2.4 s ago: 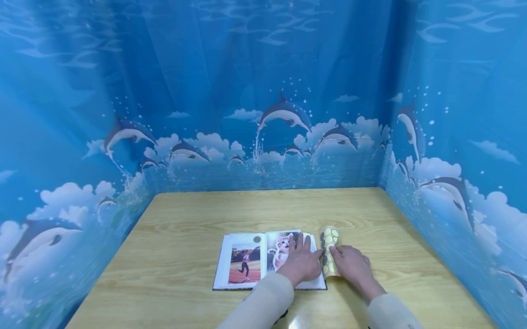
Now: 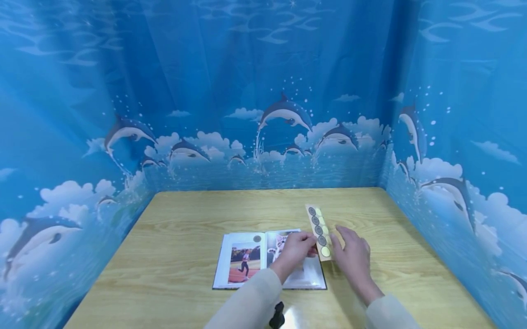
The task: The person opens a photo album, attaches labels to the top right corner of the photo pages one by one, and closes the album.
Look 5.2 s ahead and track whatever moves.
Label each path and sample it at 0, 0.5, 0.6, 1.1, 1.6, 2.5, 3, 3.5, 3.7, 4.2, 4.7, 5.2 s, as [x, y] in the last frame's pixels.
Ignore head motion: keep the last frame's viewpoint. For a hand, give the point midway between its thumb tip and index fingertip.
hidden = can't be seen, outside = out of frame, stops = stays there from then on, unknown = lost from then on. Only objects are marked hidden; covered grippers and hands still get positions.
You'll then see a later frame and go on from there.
yellow sticker sheet: [321, 233] [317, 232] [317, 233] [315, 236] [315, 236] [315, 238] [317, 239] [324, 247] [331, 249] [334, 257] [339, 256] [339, 256]
round gold sticker: [322, 241] [320, 240] [319, 241] [318, 242] [316, 243] [317, 244] [323, 243] [335, 240] [334, 239] [332, 239] [323, 241] [318, 240]
left hand: [318, 241] [315, 240] [315, 241] [316, 241] [316, 243] [315, 244] [314, 244] [314, 250] [321, 253] [322, 248] [296, 244] [282, 254]
right hand: [334, 231] [317, 242] [317, 243] [317, 245] [316, 246] [320, 245] [324, 242] [337, 237] [338, 238] [337, 238] [330, 239] [326, 237]

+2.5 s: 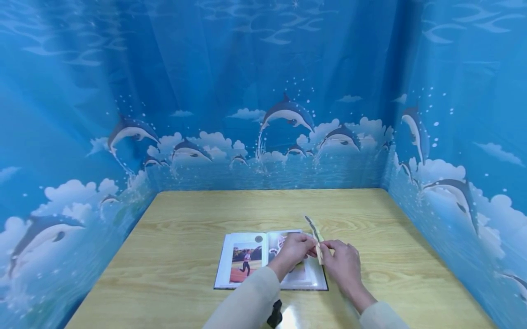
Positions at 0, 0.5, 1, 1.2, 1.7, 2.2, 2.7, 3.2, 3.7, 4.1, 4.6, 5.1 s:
yellow sticker sheet: [317, 239] [319, 240] [326, 248] [333, 250] [336, 257] [341, 256] stops
round gold sticker: [320, 244] [325, 243] [336, 240] [336, 239] [335, 240] [329, 241] [324, 238] [314, 236] [304, 233] [299, 230] [296, 231] [295, 235]
left hand: [316, 245] [316, 244] [315, 250] [323, 253] [323, 249] [297, 244] [283, 254] [285, 267] stops
right hand: [321, 245] [325, 243] [339, 238] [339, 239] [338, 239] [332, 240] [327, 237] [317, 233] [306, 231] [300, 228] [297, 230] [294, 239]

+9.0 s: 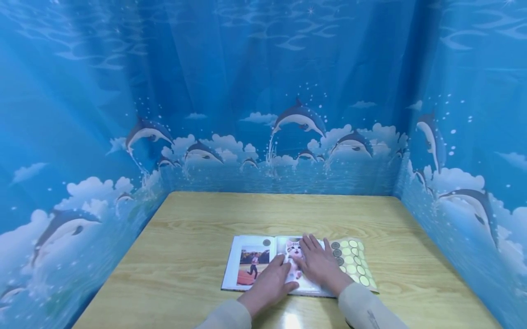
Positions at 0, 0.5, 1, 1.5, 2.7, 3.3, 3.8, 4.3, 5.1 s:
left hand: [294, 274] [294, 275] [294, 275] [294, 272] [287, 264] [297, 245] [298, 247] [292, 245] [277, 248]

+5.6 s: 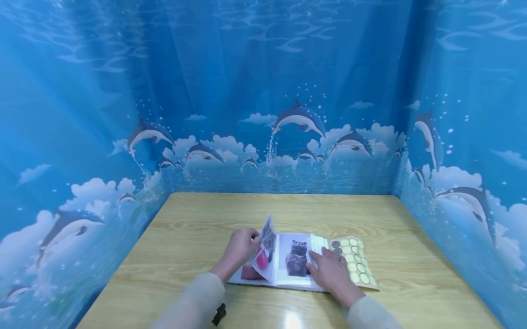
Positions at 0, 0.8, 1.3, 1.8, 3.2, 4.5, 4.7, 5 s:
yellow sticker sheet: [353, 263] [353, 263] [353, 263] [353, 263] [349, 260] [348, 252] [345, 248] [343, 246]
left hand: [259, 242] [236, 255] [234, 259] [232, 261] [312, 253] [337, 257] [338, 250] [337, 250]
right hand: [308, 259] [309, 259] [308, 259] [308, 258] [353, 254] [356, 250] [353, 248] [351, 245]

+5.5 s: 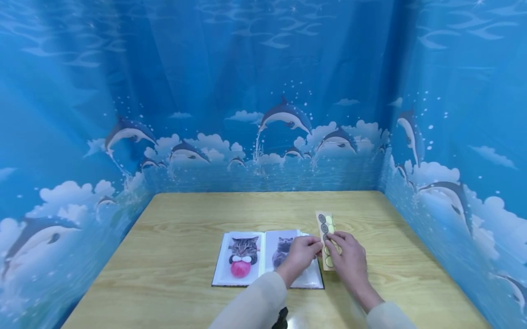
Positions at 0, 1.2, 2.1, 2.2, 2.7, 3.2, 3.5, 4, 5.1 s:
yellow sticker sheet: [328, 240] [330, 246] [334, 265] stops
round gold sticker: [326, 238] [330, 240] [330, 240] [328, 240] [314, 242] [296, 241] [291, 240] [273, 236] [254, 233]
left hand: [324, 245] [323, 245] [319, 253] [318, 252] [287, 252] [253, 256] [243, 261] [238, 269] [239, 271]
right hand: [327, 239] [329, 240] [333, 239] [332, 239] [318, 241] [302, 240] [297, 239] [280, 234] [259, 232]

